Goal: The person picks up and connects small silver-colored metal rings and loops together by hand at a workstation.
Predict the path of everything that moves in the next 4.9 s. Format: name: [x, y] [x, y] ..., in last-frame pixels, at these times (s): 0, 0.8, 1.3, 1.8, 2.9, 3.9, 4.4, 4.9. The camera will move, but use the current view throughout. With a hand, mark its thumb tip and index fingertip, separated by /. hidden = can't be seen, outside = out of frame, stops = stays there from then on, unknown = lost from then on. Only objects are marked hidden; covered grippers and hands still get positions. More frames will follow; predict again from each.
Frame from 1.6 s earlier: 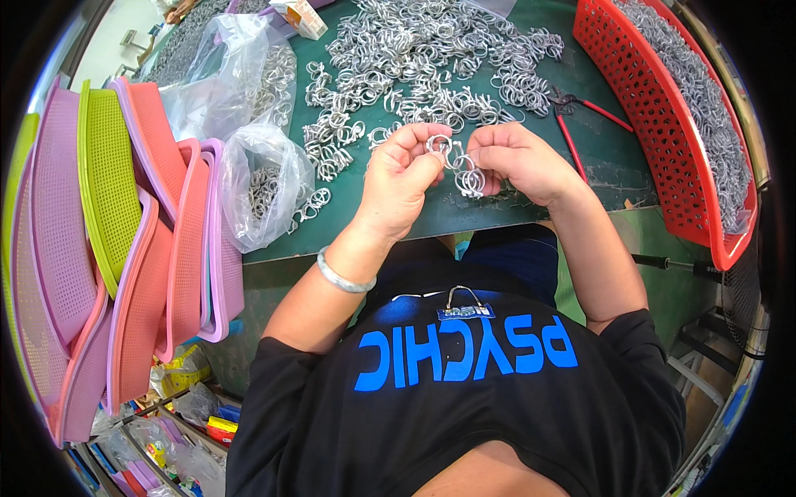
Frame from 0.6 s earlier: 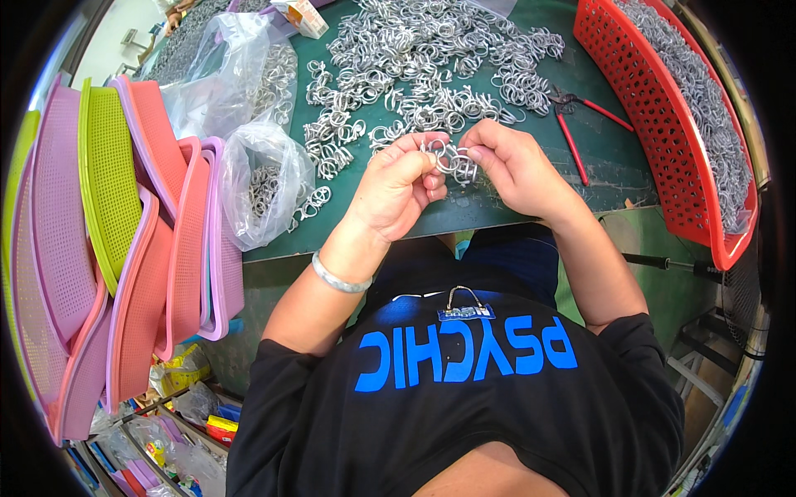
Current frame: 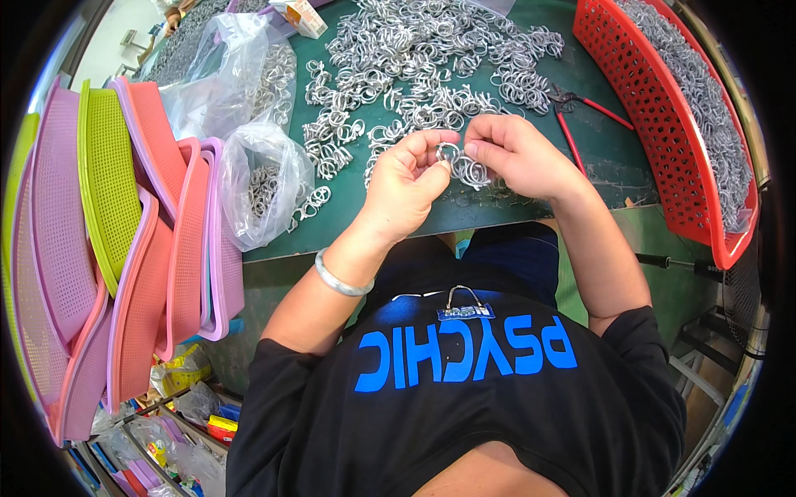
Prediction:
bunch of linked silver metal rings: [463, 165] [449, 147] [445, 156] [447, 165] [448, 153] [445, 169] [452, 165] [451, 153]
left hand: [451, 162]/[458, 140] [427, 150]/[435, 128] [434, 153]/[437, 128] [434, 152]/[442, 130] [445, 138]/[438, 139] [437, 163]/[441, 161] [437, 158]/[439, 153] [450, 167]/[447, 157]
right hand: [469, 147]/[473, 156] [470, 168]/[468, 134] [465, 156]/[458, 130] [457, 148]/[450, 137] [458, 145]/[445, 130] [463, 147]/[449, 136] [461, 155]/[455, 141] [465, 148]/[459, 134]

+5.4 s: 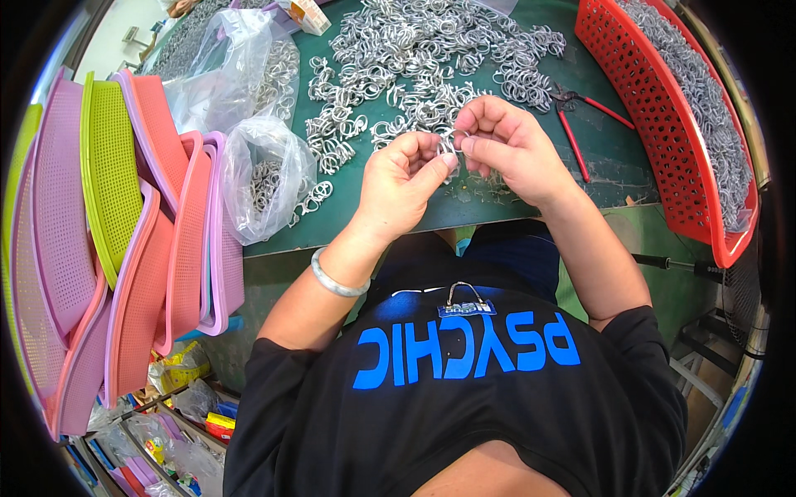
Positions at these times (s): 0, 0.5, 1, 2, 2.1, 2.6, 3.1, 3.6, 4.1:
left hand: [450, 159]/[446, 147] [448, 156]/[443, 143] [450, 163]/[442, 145] [436, 158]/[436, 153] [433, 158]/[432, 154] [433, 154]/[432, 150] [434, 153]/[435, 152] [447, 149]/[451, 127] [432, 129]/[432, 136]
right hand: [464, 142]/[460, 131] [463, 147]/[457, 131] [467, 143]/[462, 127] [471, 132]/[469, 115] [471, 132]/[466, 115] [471, 125]/[468, 109] [467, 130]/[452, 113] [457, 129]/[438, 119] [467, 135]/[464, 119]

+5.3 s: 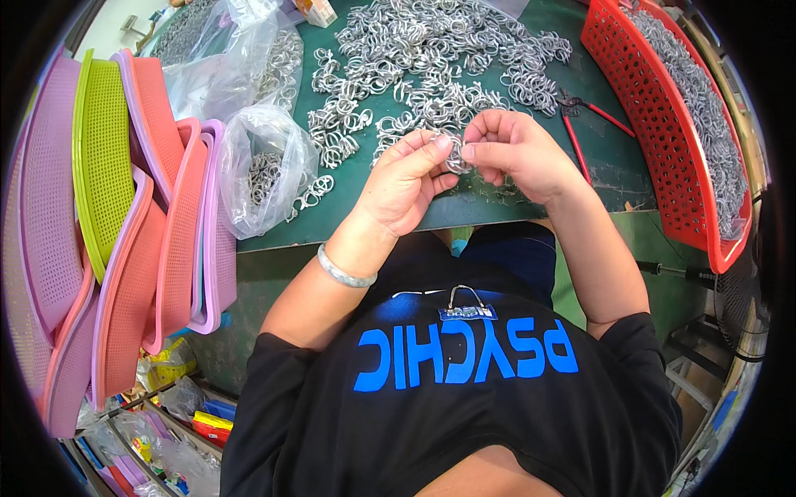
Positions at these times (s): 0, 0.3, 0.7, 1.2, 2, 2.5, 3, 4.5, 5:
bunch of linked silver metal rings: [454, 154] [457, 154] [455, 158] [451, 155] [457, 151] [458, 148] [458, 144] [438, 145] [440, 140]
left hand: [440, 136]/[444, 140] [442, 137]/[444, 139] [439, 139]/[449, 140] [438, 143]/[442, 145] [440, 132]/[451, 136] [440, 130]/[451, 137] [441, 127]/[453, 130] [420, 129]/[426, 129] [429, 141]/[433, 137]
right hand: [464, 149]/[469, 147] [471, 139]/[475, 140] [468, 137]/[472, 145] [468, 160]/[470, 146] [482, 158]/[478, 136] [464, 160]/[471, 139] [480, 157]/[477, 128] [450, 159]/[458, 129] [445, 161]/[458, 149]

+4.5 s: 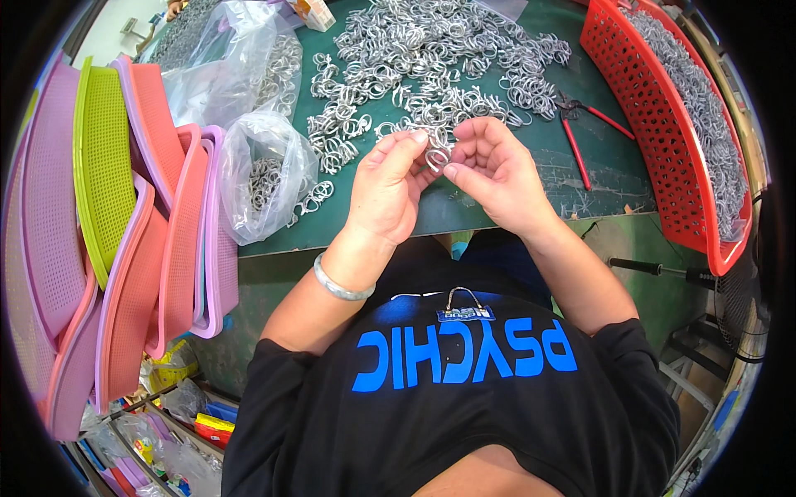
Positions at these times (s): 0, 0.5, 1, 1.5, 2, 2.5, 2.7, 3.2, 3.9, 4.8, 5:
bunch of linked silver metal rings: [437, 150] [438, 146] [448, 150] [461, 157] [466, 157] [455, 164] [456, 165] [460, 167] [466, 169] [462, 171] [454, 176]
left hand: [418, 135]/[424, 135] [427, 147]/[431, 143] [428, 156]/[429, 144] [439, 170]/[442, 131] [448, 174]/[445, 154] [435, 166]/[446, 155] [440, 171]/[448, 158] [447, 178]/[448, 168] [447, 175]/[439, 169] [454, 182]/[446, 170] [453, 185]/[440, 167]
right hand: [449, 165]/[456, 134] [444, 167]/[457, 155] [462, 162]/[468, 151] [483, 151]/[476, 143] [490, 151]/[480, 142] [472, 158]/[485, 154] [471, 159]/[481, 152] [475, 158]/[473, 149] [476, 181]/[468, 151] [479, 180]/[483, 163] [476, 187]/[482, 171]

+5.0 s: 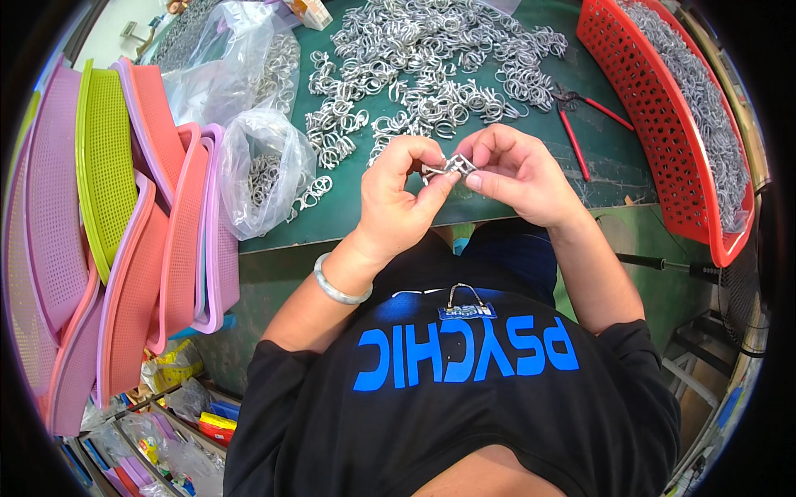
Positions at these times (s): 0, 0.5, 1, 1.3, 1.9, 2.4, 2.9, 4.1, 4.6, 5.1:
bunch of linked silver metal rings: [450, 168] [451, 165] [444, 156] [441, 151] [442, 151] [445, 152] [444, 153] [446, 153] stops
left hand: [450, 178]/[436, 159] [452, 177]/[436, 159] [442, 164]/[420, 133] [437, 154]/[417, 127] [431, 147]/[418, 130] [430, 148]/[423, 134] [435, 148]/[426, 136] [440, 149]/[428, 134] [443, 145]/[437, 130] [440, 143]/[436, 132]
right hand: [472, 178]/[478, 162] [475, 172]/[483, 159] [475, 166]/[472, 148] [474, 162]/[470, 142] [470, 163]/[466, 137] [471, 164]/[464, 141] [473, 163]/[466, 141] [480, 158]/[473, 141] [478, 156]/[470, 143] [476, 151]/[471, 139]

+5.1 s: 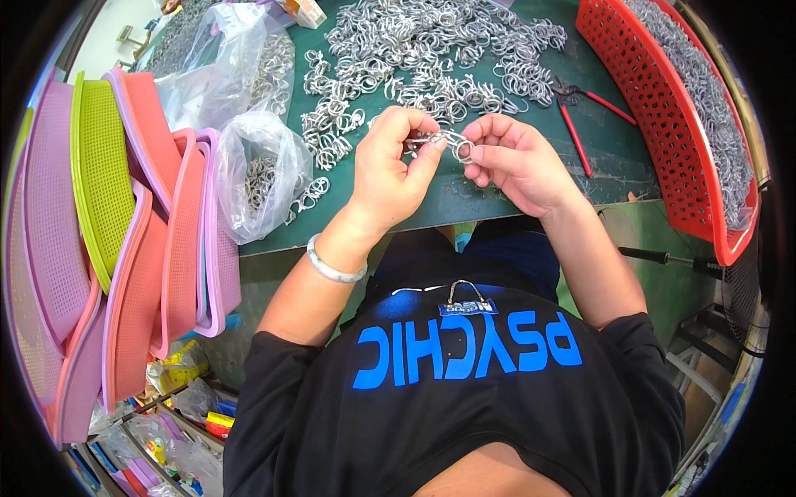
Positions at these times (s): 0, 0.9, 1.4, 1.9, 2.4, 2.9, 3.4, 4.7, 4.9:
bunch of linked silver metal rings: [446, 145] [452, 152] [463, 156] [474, 155] [463, 150] [471, 148] [461, 150] [463, 153] [461, 158]
left hand: [438, 142]/[433, 130] [439, 155]/[450, 141] [446, 162]/[456, 153] [455, 165]/[459, 156] [450, 150]/[450, 149] [460, 137]/[464, 141] [459, 144]/[458, 145] [443, 148]/[458, 142] [442, 152]/[456, 148]
right hand: [475, 149]/[469, 137] [477, 151]/[465, 136] [481, 148]/[472, 135] [483, 143]/[477, 129] [478, 149]/[476, 131] [484, 138]/[474, 120] [480, 136]/[474, 124] [486, 138]/[469, 125] [487, 141]/[468, 134]

